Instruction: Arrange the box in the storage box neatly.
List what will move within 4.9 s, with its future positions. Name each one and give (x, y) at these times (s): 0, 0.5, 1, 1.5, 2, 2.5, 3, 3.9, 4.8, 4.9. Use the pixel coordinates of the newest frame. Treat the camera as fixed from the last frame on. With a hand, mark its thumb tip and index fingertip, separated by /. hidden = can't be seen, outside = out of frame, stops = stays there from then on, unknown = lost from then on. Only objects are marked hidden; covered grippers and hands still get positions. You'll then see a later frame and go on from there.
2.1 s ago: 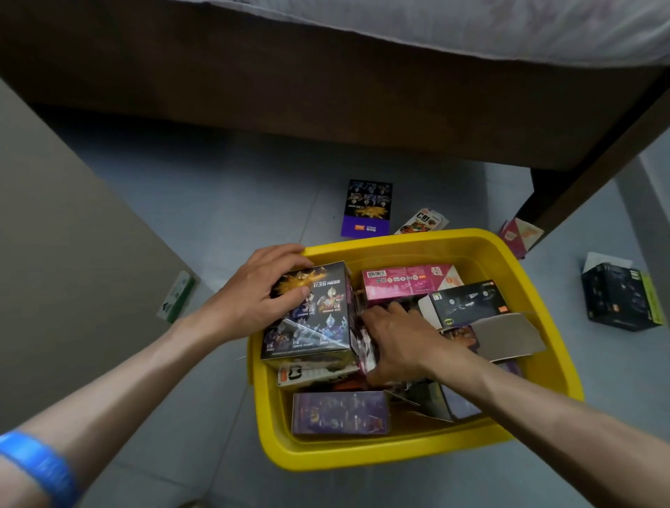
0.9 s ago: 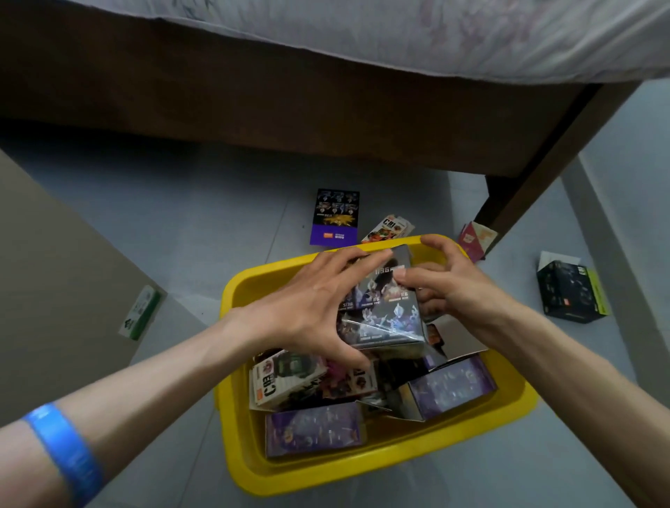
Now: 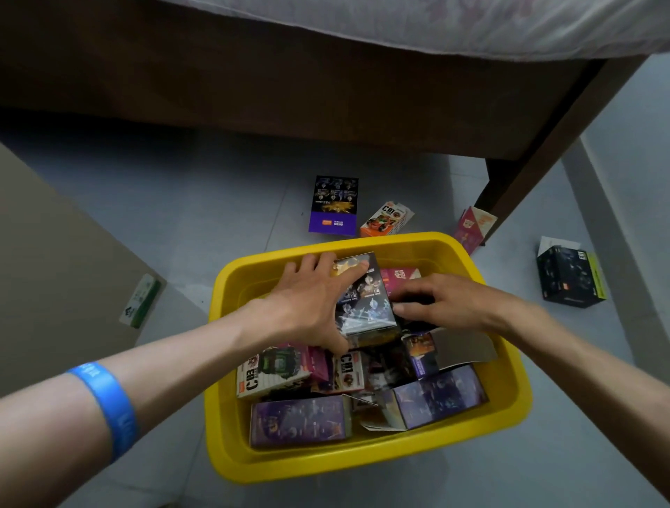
gray Ultraman figures box with yellow burst: (362, 299) (345, 273) (348, 267) stops
black Batman box with yellow stripe: (569, 275) (569, 275) (569, 275) (569, 268) (507, 275) (351, 336) (335, 332) (341, 368) stops
pink toy box: (473, 228) (473, 228) (473, 228) (473, 228) (473, 228) (473, 228) (473, 228) (456, 217) (469, 212) (425, 228)
left hand: (348, 342)/(366, 251) (333, 315)/(356, 236) (401, 265)/(390, 218) (409, 264)/(403, 215) (402, 254)/(400, 219) (287, 295)/(293, 308) (302, 343)/(307, 303) (382, 253)/(367, 236) (357, 255)/(370, 229) (329, 226)/(341, 216)
right hand: (391, 304)/(384, 302) (382, 322)/(384, 312) (480, 238)/(476, 248) (544, 292)/(581, 272) (493, 280)/(522, 285) (357, 377)/(346, 315) (342, 376)/(339, 329) (443, 219)/(454, 198) (489, 198)/(485, 204) (430, 220)/(430, 220)

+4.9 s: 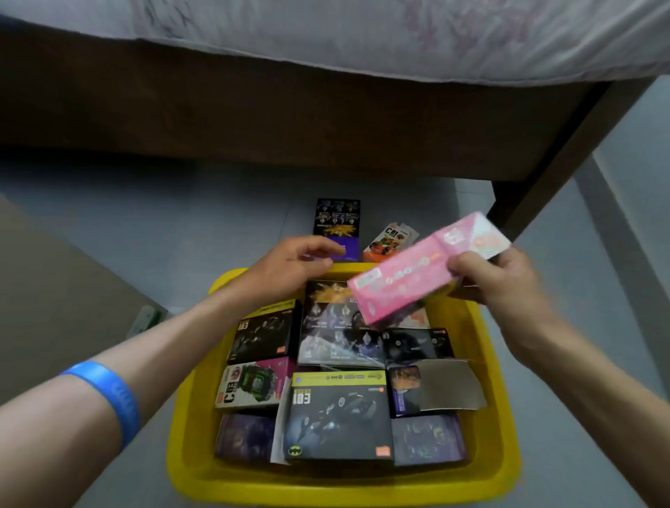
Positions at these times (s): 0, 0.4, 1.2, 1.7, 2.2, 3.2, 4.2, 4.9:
pink toy box: (424, 269) (231, 360) (251, 316) stops
orange and white C01 toy box: (389, 242) (389, 242) (380, 249) (376, 225) (323, 285) (237, 401) (206, 426) (226, 397)
left hand: (326, 260)/(339, 249) (235, 301)/(247, 278) (338, 271)/(318, 275) (338, 266)/(317, 273) (251, 336)/(264, 267) (220, 405)/(180, 328) (191, 403)/(196, 386) (202, 455)/(210, 391)
right hand: (431, 256)/(430, 255) (249, 287)/(270, 263) (385, 266)/(365, 230) (364, 248)/(366, 219) (332, 328)/(318, 274) (270, 472)/(213, 447) outside/(190, 381) (229, 458)/(224, 422)

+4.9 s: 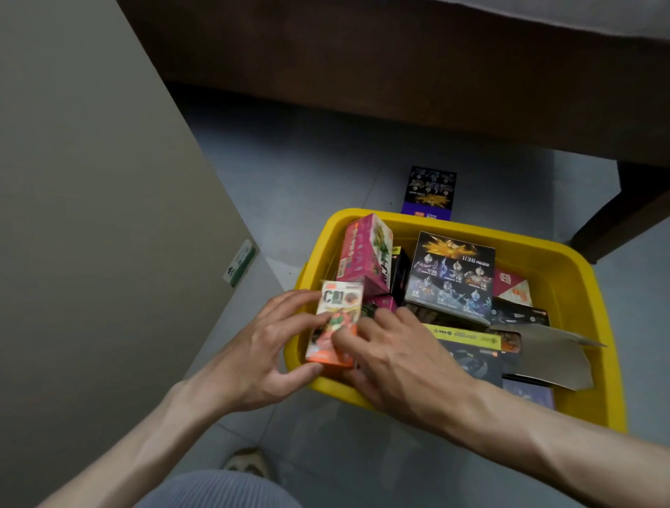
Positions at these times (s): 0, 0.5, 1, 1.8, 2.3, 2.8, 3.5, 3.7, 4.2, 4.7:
orange and white C01 toy box: (335, 325) (320, 353) stops
black and purple Ultraman box: (429, 193) (429, 193) (429, 193) (508, 171) (545, 268) (549, 289) (526, 300) (520, 303) (503, 318) (501, 301)
left hand: (323, 364)/(328, 315) (403, 219)/(395, 189) (415, 224)/(414, 220) (474, 148)/(501, 131) (587, 195)/(618, 176) (558, 232)/(532, 232) (481, 307)/(483, 257) (471, 308)/(475, 258) (453, 300)/(456, 253) (460, 293)/(458, 236)
right hand: (347, 371)/(341, 342) (467, 213)/(467, 212) (496, 231)/(494, 246) (546, 188)/(566, 160) (589, 243)/(615, 215) (588, 258)/(588, 212) (551, 354)/(537, 239) (532, 349)/(523, 233) (491, 359)/(471, 268) (494, 312)/(488, 253)

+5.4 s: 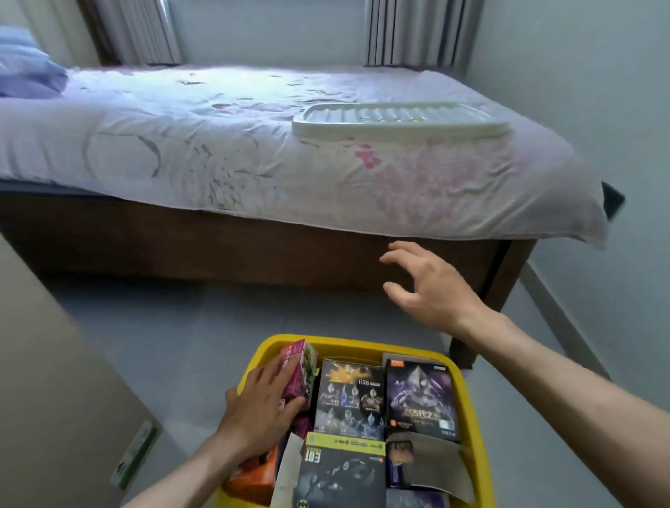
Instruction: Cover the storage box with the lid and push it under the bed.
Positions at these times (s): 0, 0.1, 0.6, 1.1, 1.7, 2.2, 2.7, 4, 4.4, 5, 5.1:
white lid with yellow handle: (400, 118) (400, 118) (389, 116) (367, 259) (363, 396) (364, 410) (361, 409) (368, 415) (371, 417) stops
left hand: (303, 394)/(296, 350) (304, 388)/(298, 345) (300, 374)/(288, 333) (261, 344)/(277, 348) (251, 385)/(253, 376) (245, 376)/(260, 375) (244, 382)/(238, 369) (407, 490)/(434, 430) (413, 495)/(437, 437) outside/(460, 465) outside/(460, 466)
right hand: (384, 283)/(379, 256) (391, 236)/(386, 206) (407, 149)/(405, 128) (385, 355)/(383, 336) (352, 374)/(348, 338) (346, 425)/(346, 375) (297, 418)/(287, 376) (455, 413)/(472, 429) (469, 417)/(489, 445) (474, 415)/(487, 428) (472, 413)/(487, 429)

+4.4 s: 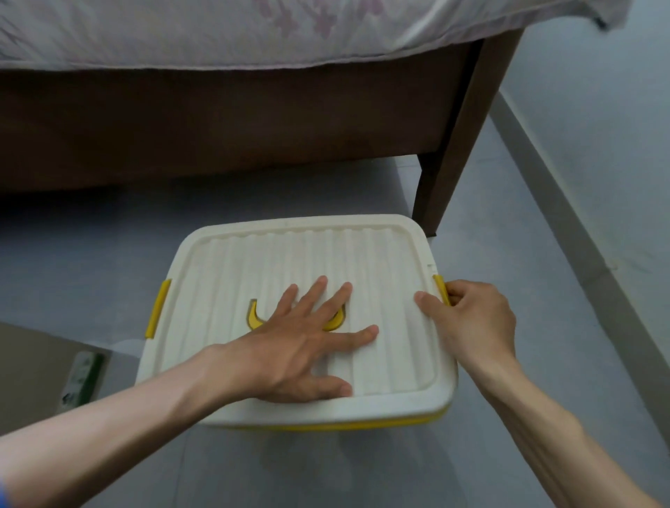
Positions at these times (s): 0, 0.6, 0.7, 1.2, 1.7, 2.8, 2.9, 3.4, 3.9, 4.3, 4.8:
white lid with yellow handle: (300, 317) (309, 317) (309, 317) (307, 317) (309, 318) (311, 321) (313, 322) (308, 312) (308, 301) (299, 309) (301, 317)
left hand: (351, 387)/(378, 324) (356, 423)/(403, 348) (357, 421)/(403, 348) (368, 420)/(405, 366) (363, 427)/(397, 377) (363, 418)/(393, 376) (361, 418)/(393, 376) (318, 424)/(336, 352) (302, 399)/(312, 370) (353, 359)/(351, 341) (414, 352)/(421, 281)
right hand: (418, 294)/(439, 318) (425, 290)/(439, 301) (422, 289)/(439, 302) (432, 309)/(437, 320) (438, 322)/(448, 317) (445, 369)/(445, 368) (444, 360)/(443, 365) (436, 323)/(482, 295) (363, 385)/(368, 381) (351, 397)/(357, 383) (443, 308)/(439, 318)

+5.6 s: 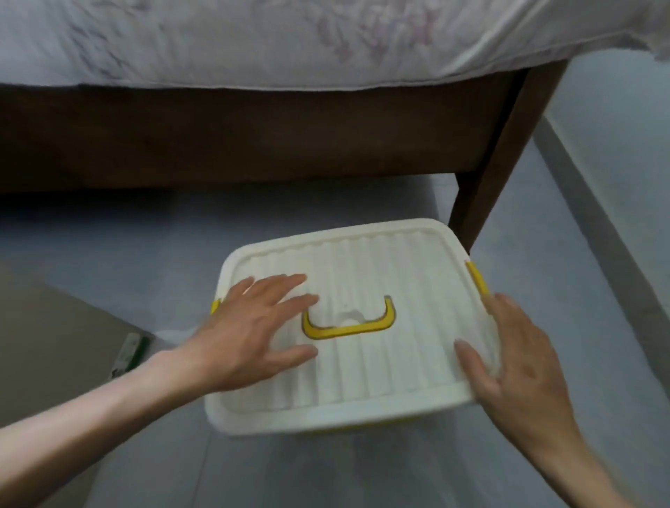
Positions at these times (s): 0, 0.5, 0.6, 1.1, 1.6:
yellow storage bin: (361, 425) (340, 316) (335, 281) (341, 267) (341, 220)
white lid with yellow handle: (351, 323) (342, 242) (339, 217) (340, 210) (342, 188)
left hand: (316, 351)/(320, 290) (252, 286)/(237, 256) (262, 254)/(247, 232) (299, 306)/(284, 257) (305, 250)/(295, 198)
right hand: (456, 342)/(478, 306) (406, 287)/(424, 265) (399, 257)/(415, 243) (405, 294)/(400, 241) (392, 236)/(390, 183)

